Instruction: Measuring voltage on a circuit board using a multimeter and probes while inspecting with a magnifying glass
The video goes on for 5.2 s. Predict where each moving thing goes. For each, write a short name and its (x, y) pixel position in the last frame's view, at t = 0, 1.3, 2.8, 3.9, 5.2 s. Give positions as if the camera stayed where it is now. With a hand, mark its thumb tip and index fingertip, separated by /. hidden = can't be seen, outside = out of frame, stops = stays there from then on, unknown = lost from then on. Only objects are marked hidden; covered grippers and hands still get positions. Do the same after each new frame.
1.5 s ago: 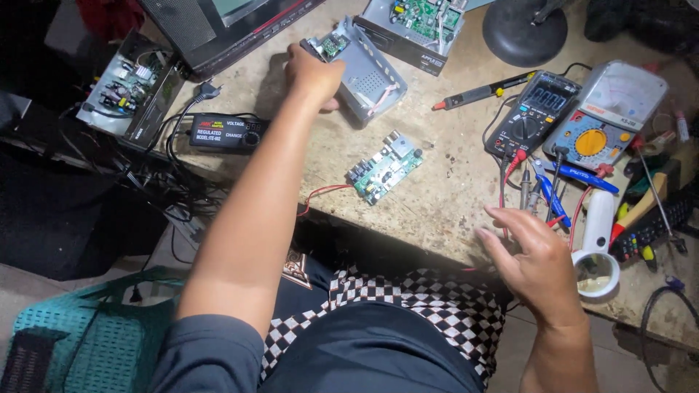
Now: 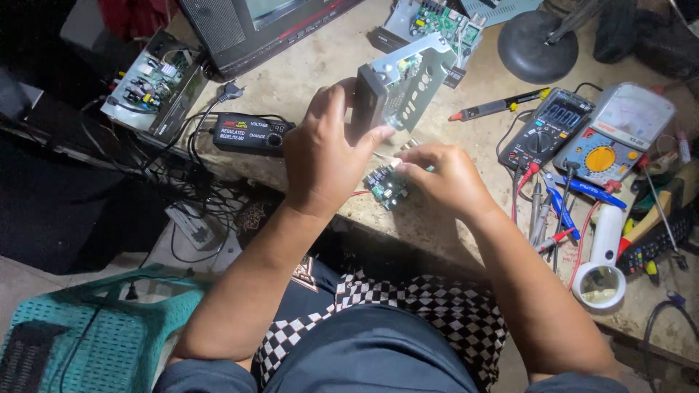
gray metal chassis with black front panel: (402, 85) (408, 81) (367, 56) (358, 69) (358, 78)
left hand: (390, 128)/(344, 97) (406, 129)/(364, 104) (373, 94)/(329, 71) (363, 102)/(321, 78) (360, 117)/(313, 93)
right hand: (396, 168)/(396, 158) (428, 176)/(424, 163) (370, 198)/(409, 155) (416, 205)/(403, 197) (375, 154)/(373, 156)

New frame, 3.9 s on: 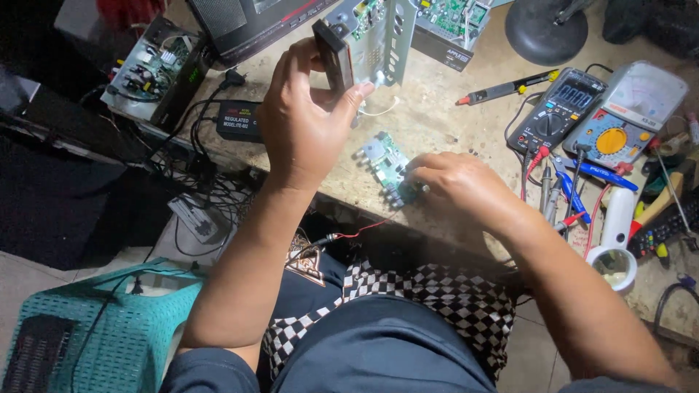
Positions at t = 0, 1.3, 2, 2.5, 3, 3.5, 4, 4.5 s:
gray metal chassis with black front panel: (366, 46) (366, 57) (373, 81) (378, 78) (381, 78) (374, 81) (364, 85) (363, 80)
small green circuit board: (391, 170) (391, 174) (377, 171) (375, 171) (380, 171) (381, 172) (387, 180) (387, 180)
left hand: (370, 82)/(327, 57) (366, 98)/(318, 74) (370, 126)/(323, 93) (372, 121)/(326, 90) (377, 121)/(328, 91) (373, 122)/(325, 99) (362, 127)/(319, 98) (360, 122)/(316, 91)
right hand: (423, 191)/(409, 182) (380, 139)/(378, 142) (378, 174)/(383, 168) (375, 167)/(377, 166) (377, 169)/(386, 167) (378, 172)/(392, 159) (375, 155)/(382, 146) (361, 138)/(365, 135)

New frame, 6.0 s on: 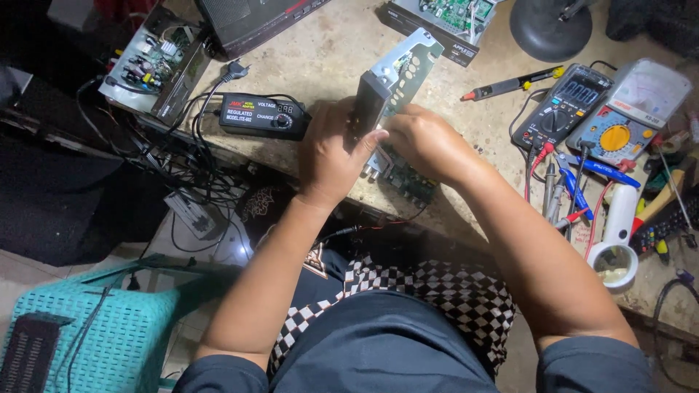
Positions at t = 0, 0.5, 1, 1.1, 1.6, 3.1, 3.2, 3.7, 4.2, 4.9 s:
gray metal chassis with black front panel: (396, 85) (403, 83) (407, 90) (406, 89) (407, 93) (410, 90) (410, 89) (388, 84) stops
left hand: (390, 129)/(357, 107) (389, 139)/(363, 118) (386, 140)/(364, 113) (387, 140)/(364, 114) (387, 141)/(364, 117) (386, 141)/(367, 115) (385, 143)/(367, 117) (372, 140)/(352, 115) (360, 156)/(330, 125) (229, 241)/(226, 234)
right hand: (390, 136)/(388, 136) (395, 142)/(391, 132) (394, 141)/(394, 135) (394, 142)/(394, 135) (395, 143)/(396, 136) (402, 154)/(406, 141) (409, 187)/(424, 141) (421, 203)/(433, 148) (426, 199)/(436, 161) (432, 189)/(438, 161)

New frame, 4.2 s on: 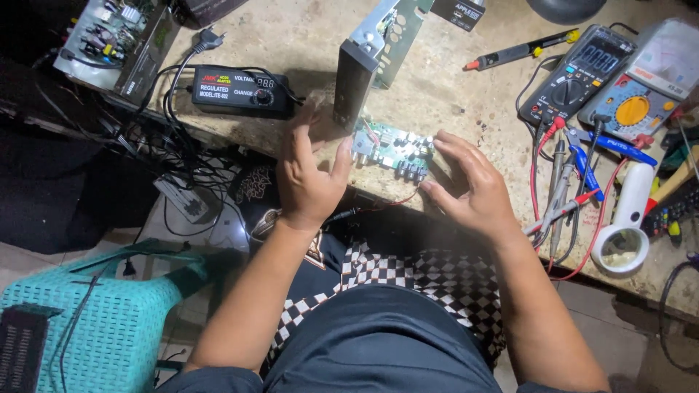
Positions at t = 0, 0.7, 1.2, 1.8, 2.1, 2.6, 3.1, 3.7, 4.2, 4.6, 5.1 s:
black power plug: (208, 39) (208, 39) (210, 43) (181, 165) (197, 164) (200, 154) (194, 155) (197, 153) stops
left hand: (349, 139)/(313, 105) (215, 232)/(211, 225) (200, 51)/(191, 55) (167, 181)/(164, 173) (186, 175)/(186, 167) (193, 160)/(190, 151) (199, 154)/(190, 149) stops
right hand: (423, 185)/(434, 143) (429, 174)/(436, 143) (428, 181)/(436, 151) (426, 177)/(433, 147) (425, 177)/(433, 149) (441, 168)/(442, 144) (461, 162)/(449, 138) (461, 161)/(450, 140) (455, 160)/(448, 140) (463, 118)/(439, 96) (430, 115)/(397, 111)

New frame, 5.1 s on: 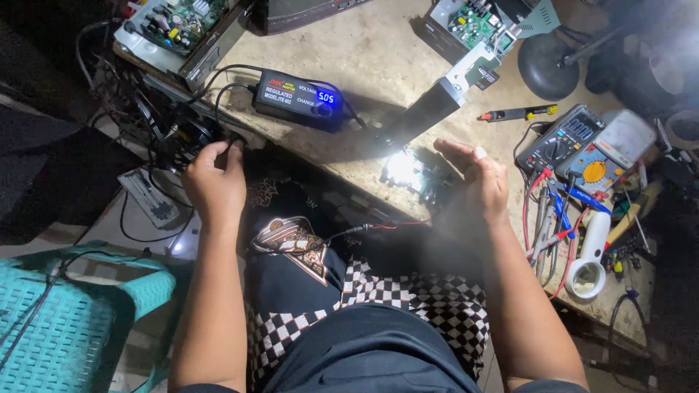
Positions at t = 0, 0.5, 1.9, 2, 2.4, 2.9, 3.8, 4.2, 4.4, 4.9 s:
gray probe with red tip and lead: (549, 242) (549, 242) (549, 242) (549, 242) (549, 242) (549, 242) (549, 242) (549, 242) (549, 242) (535, 261)
left hand: (234, 148)/(227, 148) (234, 149)/(226, 148) (235, 151)/(227, 148) (235, 150)/(227, 148) (238, 150)/(230, 149) (234, 149)/(227, 148) (234, 151)/(231, 150) (227, 149)/(220, 152) (230, 149)/(224, 151) (251, 166)/(243, 159)
right hand: (476, 150)/(441, 142) (467, 156)/(437, 148) (460, 164)/(432, 155) (458, 163)/(429, 154) (457, 160)/(427, 153) (463, 158)/(433, 152) (484, 152)/(449, 144) (544, 221)/(540, 198) (575, 267)/(564, 232) (562, 266)/(546, 250)

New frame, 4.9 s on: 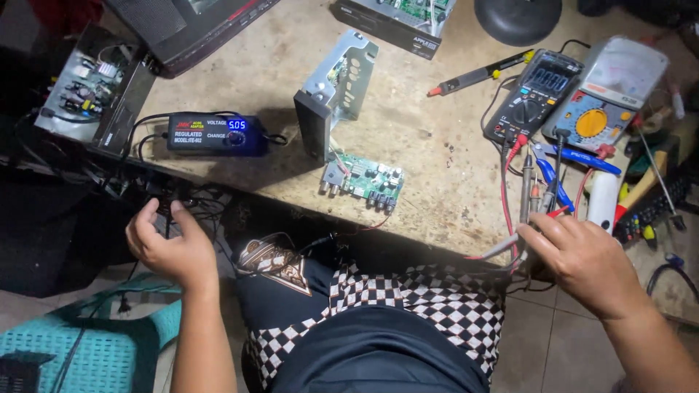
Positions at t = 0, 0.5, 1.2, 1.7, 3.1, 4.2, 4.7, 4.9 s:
gray probe with red tip and lead: (502, 247) (435, 302) (287, 220) (338, 288) (417, 197) (389, 196) stops
gray probe with black tip and lead: (525, 196) (471, 227) (481, 194) (403, 238) (313, 220) stops
left hand: (174, 207)/(159, 203) (416, 264)/(437, 258) (307, 214)/(301, 207) (365, 254)/(361, 246) (336, 202)/(335, 194) stops
right hand: (548, 244)/(525, 229) (462, 279)/(449, 265) (513, 207)/(506, 200) (415, 271)/(393, 231) (400, 190)/(403, 183) (375, 190)/(378, 185) stops

